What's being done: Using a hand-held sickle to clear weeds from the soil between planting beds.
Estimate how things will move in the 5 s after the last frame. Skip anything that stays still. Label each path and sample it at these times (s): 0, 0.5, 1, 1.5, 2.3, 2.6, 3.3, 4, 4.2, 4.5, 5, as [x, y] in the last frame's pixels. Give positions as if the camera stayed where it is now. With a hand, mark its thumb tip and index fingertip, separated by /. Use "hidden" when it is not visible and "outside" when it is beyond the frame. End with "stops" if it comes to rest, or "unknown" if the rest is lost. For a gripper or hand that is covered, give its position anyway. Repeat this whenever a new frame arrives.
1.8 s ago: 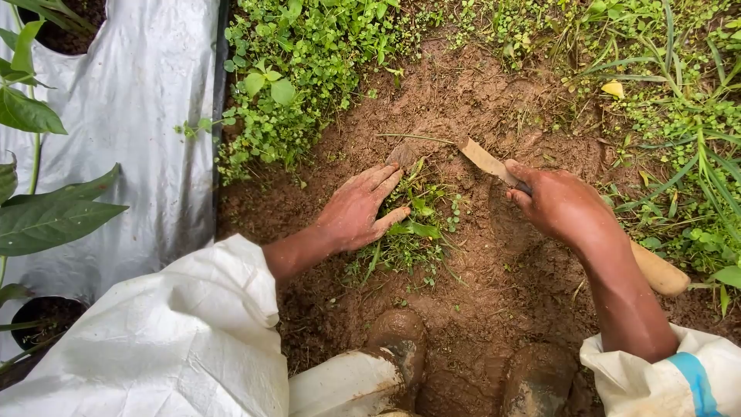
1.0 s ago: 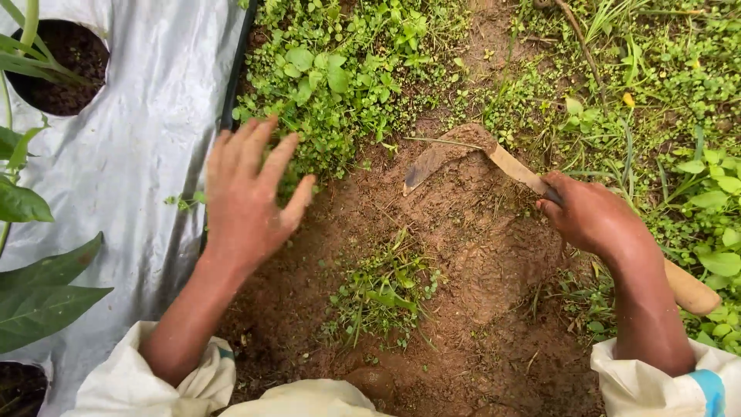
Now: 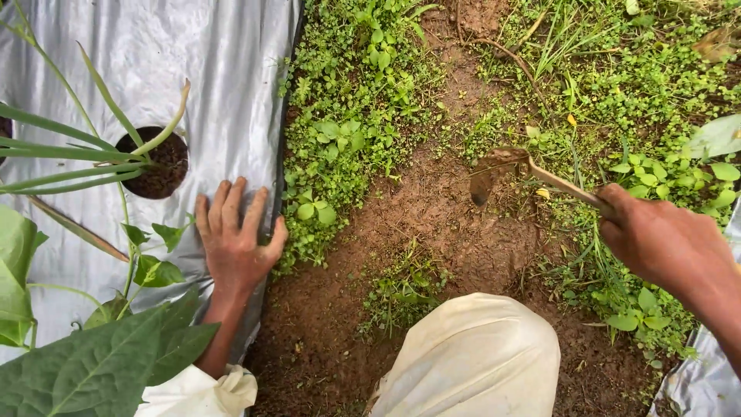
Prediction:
sickle with wooden handle: [567, 188] [608, 160] [515, 167] [493, 155] [476, 159] [473, 170] [457, 178] [486, 163] [458, 184] [475, 168] [484, 164]
right hand: [606, 218]/[613, 223] [634, 211]/[638, 207] [526, 192]/[517, 183] [492, 178]/[490, 178] [463, 180]/[462, 182] [469, 190]/[465, 186] [460, 200]/[461, 201] [481, 184]/[479, 177] [464, 208]/[464, 201] [472, 192]/[472, 173] [478, 189]/[477, 189]

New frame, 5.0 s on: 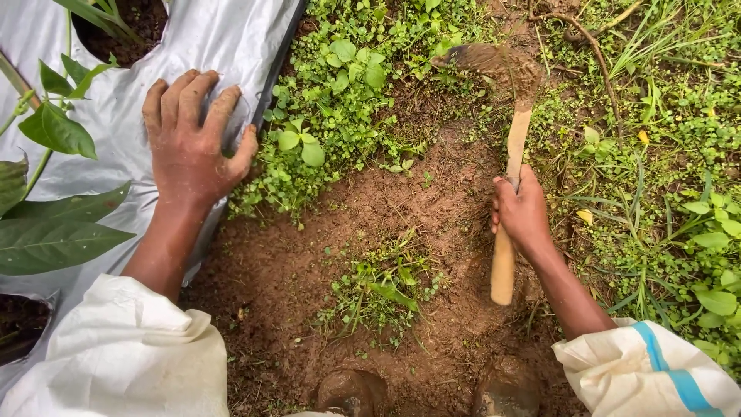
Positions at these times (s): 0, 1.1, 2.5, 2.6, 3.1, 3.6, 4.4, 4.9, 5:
sickle with wooden handle: [515, 151] [498, 188] [513, 179] [485, 197] [488, 196] [470, 211] [462, 251] [462, 253] [473, 243]
left hand: [251, 125]/[231, 89] [250, 123]/[233, 91] [247, 122]/[236, 96] [248, 121]/[236, 93] [247, 123]/[236, 95] [248, 122]/[236, 95] [390, 219]/[400, 178] [396, 277]/[397, 238] [398, 274]/[392, 245]
right hand: [500, 180]/[499, 181] [494, 214]/[494, 209] [500, 204]/[499, 202] [479, 224]/[479, 224] [481, 223]/[482, 216] [468, 236]/[468, 238] [468, 284]/[477, 265] [473, 284]/[476, 261] [484, 273]/[486, 253]

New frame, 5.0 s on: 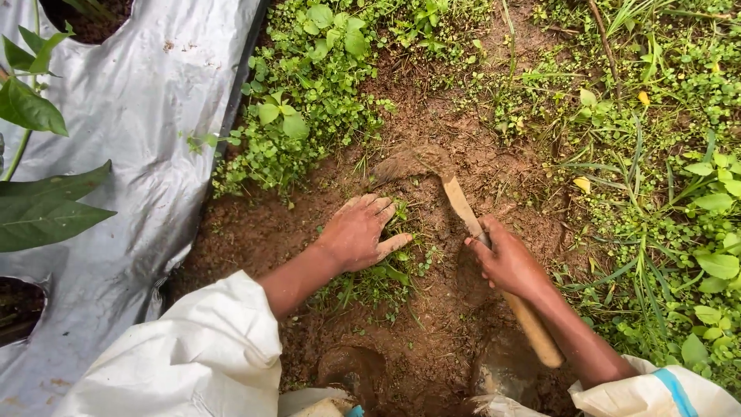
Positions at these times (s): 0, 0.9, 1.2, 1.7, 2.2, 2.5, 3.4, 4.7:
sickle with wooden handle: [468, 217] [482, 127] [489, 138] [484, 141] [468, 134] [463, 120] [467, 125] [459, 199]
left hand: [390, 249]/[385, 221] [381, 253]/[390, 212] [380, 251]/[393, 208] [400, 242]/[391, 211] [399, 243]/[390, 212] [398, 243]/[390, 213] [396, 242]/[390, 212] [391, 227]/[388, 188]
right hand: [479, 246]/[481, 226] [472, 161]/[473, 151] [485, 167]/[486, 155] [482, 176]/[486, 166] [468, 168]/[472, 152] [467, 153]/[467, 136] [466, 156]/[462, 146] [468, 234]/[476, 205]

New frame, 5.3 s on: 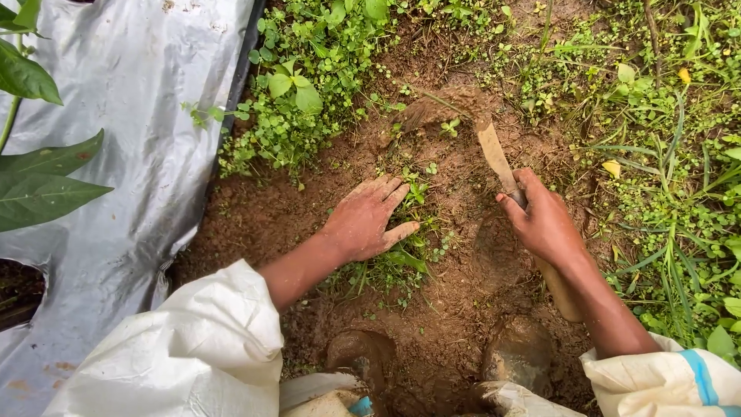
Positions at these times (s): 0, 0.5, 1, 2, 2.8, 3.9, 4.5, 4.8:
sickle with wooden handle: [502, 171] [475, 211] [473, 212] [445, 228] [463, 222] [516, 179] [459, 90] [452, 116]
left hand: [396, 235]/[409, 181] [406, 228]/[409, 171] [400, 238]/[389, 214] [375, 189]/[414, 172] [373, 206]/[391, 185] [306, 141]/[312, 89] [272, 150]/[296, 119] [260, 146]/[293, 123]
right hand: [506, 209]/[514, 184] [481, 245]/[492, 220] [489, 244]/[495, 215] [471, 265]/[470, 233] [478, 259]/[469, 236] [516, 215]/[517, 195] [444, 148]/[443, 127] [458, 161]/[456, 141]

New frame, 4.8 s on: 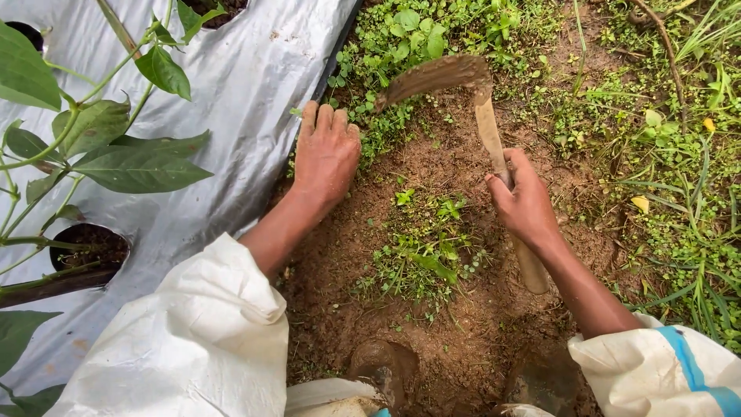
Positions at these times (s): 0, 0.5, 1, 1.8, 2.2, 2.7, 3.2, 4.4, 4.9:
sickle with wooden handle: [492, 141] [498, 149] [502, 158] [489, 119] [494, 161] [565, 208] [567, 209] [561, 209] [559, 210]
left hand: [317, 156]/[348, 139] [317, 156]/[346, 148] [316, 152]/[344, 149] [316, 161]/[351, 149] [329, 163]/[344, 163] [353, 165]/[376, 134] [357, 171]/[345, 175] [323, 181]/[343, 163] [321, 180]/[333, 173]
right hand: [495, 180]/[494, 163] [503, 189]/[503, 167] [511, 197]/[512, 177] [482, 168]/[481, 149] [495, 200]/[498, 181] [568, 241]/[581, 216] [570, 244]/[575, 224] [565, 244]/[575, 223] [560, 244]/[574, 224]

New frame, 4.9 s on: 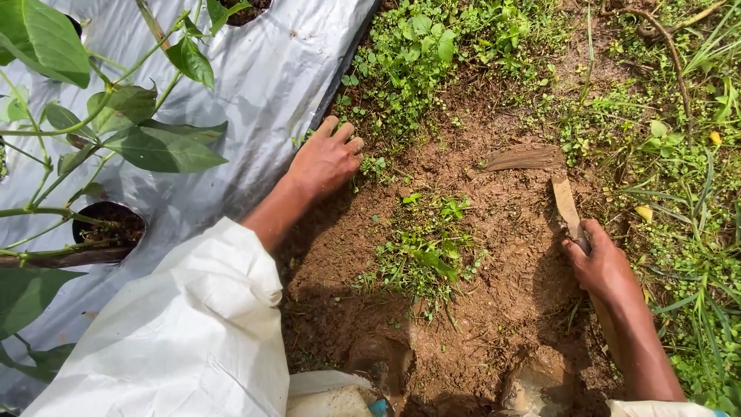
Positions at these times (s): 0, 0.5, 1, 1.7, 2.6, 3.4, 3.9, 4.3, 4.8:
sickle with wooden handle: [567, 211] [567, 211] [521, 121] [461, 138] [481, 115] [457, 159] [449, 150] [453, 151] [463, 155]
left hand: [335, 171]/[346, 165] [335, 154]/[340, 155] [303, 150]/[337, 144] [324, 148]/[337, 160] [336, 152]/[344, 155] [350, 181]/[367, 184] [350, 200]/[367, 185] [354, 205]/[372, 187] [372, 218]/[388, 203]
right hand: [567, 244]/[582, 225] [566, 245]/[579, 226] [515, 168]/[517, 149] [461, 183]/[466, 171] [469, 167]/[471, 151] [477, 203]/[474, 184] [464, 192]/[462, 176] [467, 196]/[468, 172] [481, 204]/[480, 178]

